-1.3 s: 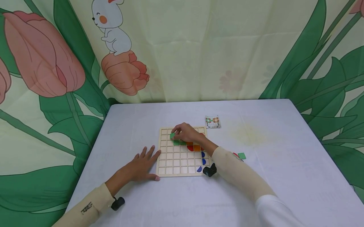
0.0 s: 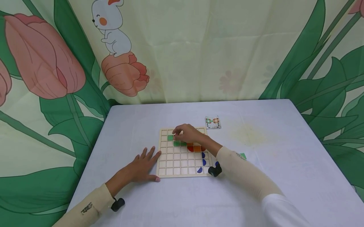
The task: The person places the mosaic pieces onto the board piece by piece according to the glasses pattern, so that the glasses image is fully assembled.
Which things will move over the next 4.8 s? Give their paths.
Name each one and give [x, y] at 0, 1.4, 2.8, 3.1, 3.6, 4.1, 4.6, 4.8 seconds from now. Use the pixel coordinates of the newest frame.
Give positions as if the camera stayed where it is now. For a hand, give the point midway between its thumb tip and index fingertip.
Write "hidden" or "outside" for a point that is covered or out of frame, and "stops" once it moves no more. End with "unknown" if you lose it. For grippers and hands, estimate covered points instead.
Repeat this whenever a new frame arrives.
red quarter-circle tile: hidden [236, 156] [233, 154] [230, 152] [220, 147] [207, 144] [194, 141] [188, 139]
right hand: [175, 137] [237, 156] [233, 156] [231, 156] [219, 151] [207, 149] [194, 144] [188, 142]

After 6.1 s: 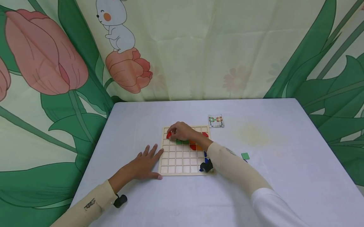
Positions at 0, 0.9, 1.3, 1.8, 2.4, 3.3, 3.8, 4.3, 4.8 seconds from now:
right hand: [170, 137] [169, 137] [169, 137] [169, 137] [175, 136] [229, 146] [248, 157] stops

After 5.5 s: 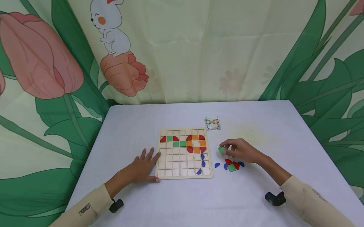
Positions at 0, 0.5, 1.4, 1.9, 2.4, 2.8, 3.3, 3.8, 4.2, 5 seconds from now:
green square tile: [222, 149] [198, 149] [167, 144] [164, 144] stops
right hand: [224, 151] [201, 151] [169, 144] [165, 145] [164, 145] [164, 144] [168, 147] [198, 149] [225, 155] [236, 165]

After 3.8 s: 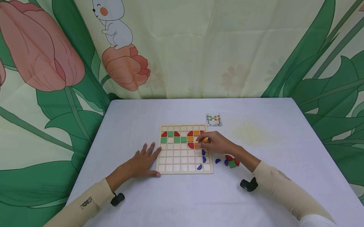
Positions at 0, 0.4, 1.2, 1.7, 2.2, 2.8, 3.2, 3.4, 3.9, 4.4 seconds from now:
red quarter-circle tile: [237, 162] [237, 162] [237, 161] [236, 160] [229, 155] [209, 149] [193, 146] [189, 145] [178, 146] [168, 146]
right hand: [199, 145] [227, 152] [238, 162] [236, 163] [229, 159] [207, 152] [194, 149] [190, 149] [180, 148] [169, 148]

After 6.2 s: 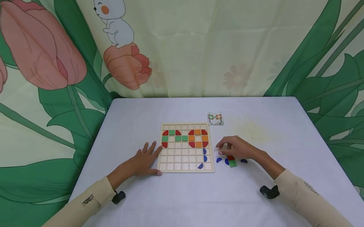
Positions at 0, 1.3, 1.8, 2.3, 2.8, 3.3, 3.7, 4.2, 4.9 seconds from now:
green square tile: [233, 163] [233, 163] [227, 157] [211, 150] [196, 149] [184, 145] [176, 145] [172, 144] [171, 145]
right hand: [219, 152] [233, 164] [226, 159] [209, 153] [195, 152] [184, 147] [177, 146] [173, 146] [173, 145]

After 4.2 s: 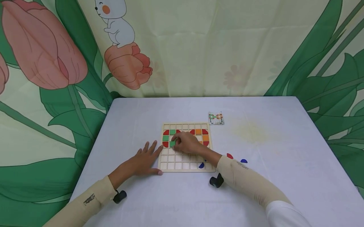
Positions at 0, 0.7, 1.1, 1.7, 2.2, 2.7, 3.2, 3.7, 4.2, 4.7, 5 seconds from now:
red quarter-circle tile: [230, 156] [230, 156] [230, 156] [230, 156] [230, 156] [230, 156] [223, 151] [209, 150] [196, 148] [185, 143] [180, 145]
right hand: [173, 146] [174, 145] [192, 143] [227, 154] [231, 158] [230, 158] [223, 155] [209, 154] [198, 150] [187, 145] [182, 145]

